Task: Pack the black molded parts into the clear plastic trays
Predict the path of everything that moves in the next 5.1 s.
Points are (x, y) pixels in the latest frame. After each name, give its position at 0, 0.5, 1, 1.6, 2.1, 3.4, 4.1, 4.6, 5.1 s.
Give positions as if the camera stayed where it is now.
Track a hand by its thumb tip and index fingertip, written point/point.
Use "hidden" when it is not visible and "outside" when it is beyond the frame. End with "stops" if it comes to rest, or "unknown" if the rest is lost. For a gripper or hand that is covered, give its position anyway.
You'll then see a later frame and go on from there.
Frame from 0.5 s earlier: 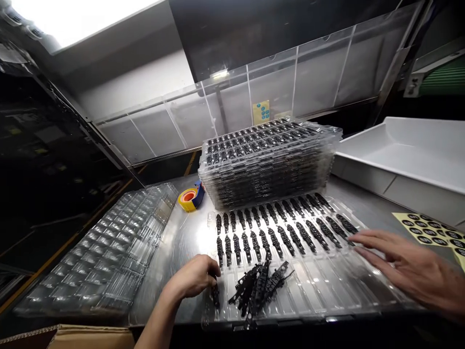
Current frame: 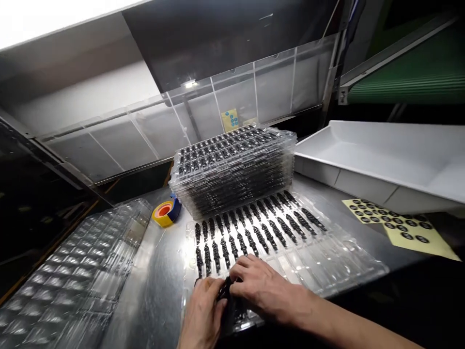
bunch of black molded parts: (227, 291) hidden hidden (252, 282) (252, 282) (252, 282) (252, 282) (249, 283) (248, 287)
black molded part: (196, 309) (197, 303) (198, 297) stops
black molded part: hidden (344, 238) (347, 242) hidden hidden hidden hidden (343, 250) (343, 250)
black molded part: hidden hidden hidden (346, 243) (332, 246) hidden hidden (333, 253) (333, 253)
right hand: (236, 298)/(236, 300) (357, 236)/(339, 247) (351, 250)/(332, 244) (347, 245)/(339, 245) (355, 259)/(335, 256) (321, 255)/(319, 255) (331, 258)/(321, 256) (265, 274)/(262, 276) (270, 285)/(271, 290)

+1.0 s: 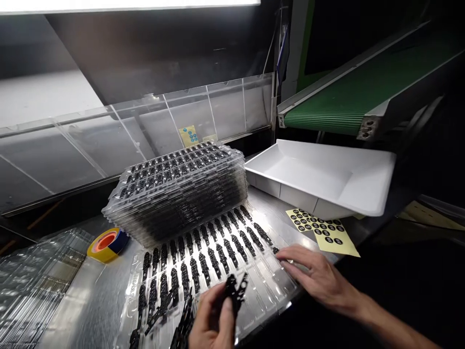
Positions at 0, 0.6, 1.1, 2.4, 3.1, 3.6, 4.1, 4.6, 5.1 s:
bunch of black molded parts: hidden (194, 322) (194, 322) (194, 322) (194, 322) (192, 323) (189, 329) (185, 330) (195, 327)
black molded part: hidden (279, 259) (272, 261) hidden hidden (272, 270) stops
black molded part: hidden hidden hidden hidden hidden hidden (200, 321) (231, 301) (232, 295)
right hand: (282, 266)/(270, 261) (278, 263)/(274, 262) (288, 273)/(274, 272) (264, 272)/(264, 272) (271, 274)/(264, 273) (213, 305)/(210, 308) (210, 322)/(211, 328) (240, 293)/(240, 300) (241, 306)/(241, 314)

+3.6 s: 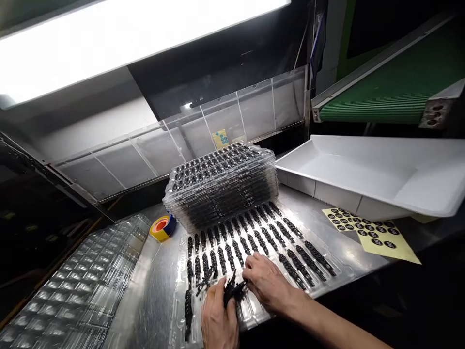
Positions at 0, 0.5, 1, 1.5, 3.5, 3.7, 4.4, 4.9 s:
black molded part: hidden (240, 288) (267, 276) (267, 275) (275, 269) (275, 268) (270, 271) (270, 271)
left hand: (225, 296)/(225, 278) (231, 299)/(231, 284) stops
right hand: (249, 282)/(246, 284) (248, 291)/(250, 296) (275, 273)/(275, 279) (275, 287)/(275, 294) (285, 274)/(287, 283) (287, 278)/(282, 280) (246, 274)/(247, 285) (261, 258)/(262, 264)

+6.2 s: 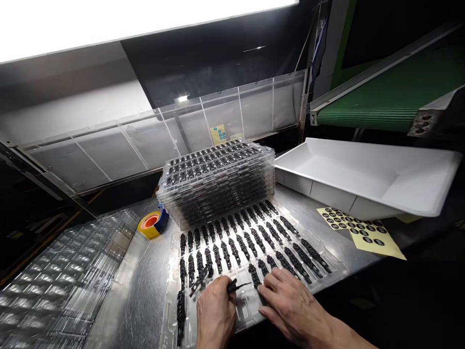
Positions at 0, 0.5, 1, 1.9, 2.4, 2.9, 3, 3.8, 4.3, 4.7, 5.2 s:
bunch of black molded parts: (232, 287) (228, 280) (205, 274) (223, 297) (200, 306) (225, 320) (212, 325) (176, 335) outside outside outside
black molded part: hidden (249, 280) (245, 285) hidden hidden hidden hidden (237, 290) stops
black molded part: hidden hidden hidden (238, 303) (236, 301) (228, 289) stops
black molded part: hidden hidden hidden hidden (214, 294) (225, 295) (224, 299) (220, 288) stops
black molded part: hidden hidden hidden hidden hidden hidden hidden (198, 333) (219, 286) (212, 304) (209, 294)
left hand: (227, 296)/(233, 294) (227, 282)/(231, 277) (197, 285)/(202, 282) (227, 302)/(230, 303) (207, 299)/(205, 300) (228, 319)/(228, 304) (218, 313)/(219, 302) (160, 319)/(178, 306) (159, 348)/(157, 335) (171, 348)/(167, 340) (195, 344)/(191, 338)
right hand: (265, 301)/(264, 300) (261, 281)/(254, 282) (251, 288)/(251, 293) (235, 272)/(231, 278) (238, 281)/(233, 284) (237, 292)/(230, 294) (232, 299)/(225, 300) (211, 344)/(199, 330) (232, 291)/(217, 303) (215, 329)/(216, 320) (203, 321)/(200, 328)

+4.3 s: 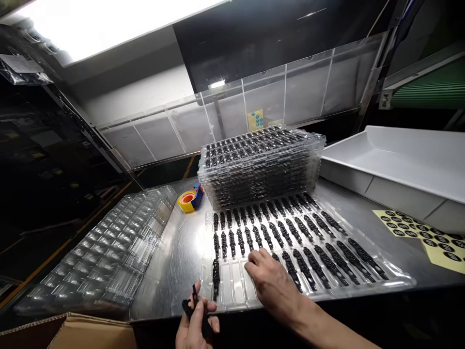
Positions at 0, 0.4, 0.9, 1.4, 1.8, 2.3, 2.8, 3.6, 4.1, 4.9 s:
bunch of black molded parts: (198, 313) (204, 306) (221, 310) hidden hidden hidden hidden hidden hidden hidden
black molded part: (252, 263) (245, 276) (244, 266) (244, 266) hidden hidden hidden (249, 277) hidden hidden
black molded part: hidden hidden (239, 302) (241, 281) (234, 292) (240, 293) (239, 283) (239, 271) (239, 283) (240, 281)
black molded part: hidden hidden hidden (206, 288) (219, 268) (227, 279) (227, 276) (227, 268) (229, 280) (229, 280)
left hand: (204, 295)/(198, 287) (213, 299)/(205, 293) (234, 302)/(227, 297) (207, 293)/(203, 282) (218, 279)/(223, 271) (228, 293)/(232, 275) (225, 289)/(230, 279) (230, 276)/(237, 285) (220, 282)/(221, 272) (207, 282)/(214, 274)
right hand: (266, 270)/(250, 277) (248, 297)/(249, 290) (241, 286)/(237, 291) (239, 282)/(241, 287) (240, 282)/(240, 290) (239, 279)/(236, 279) (240, 284)/(238, 278) (257, 270)/(247, 271) (237, 286)/(234, 280) (248, 281)/(238, 271)

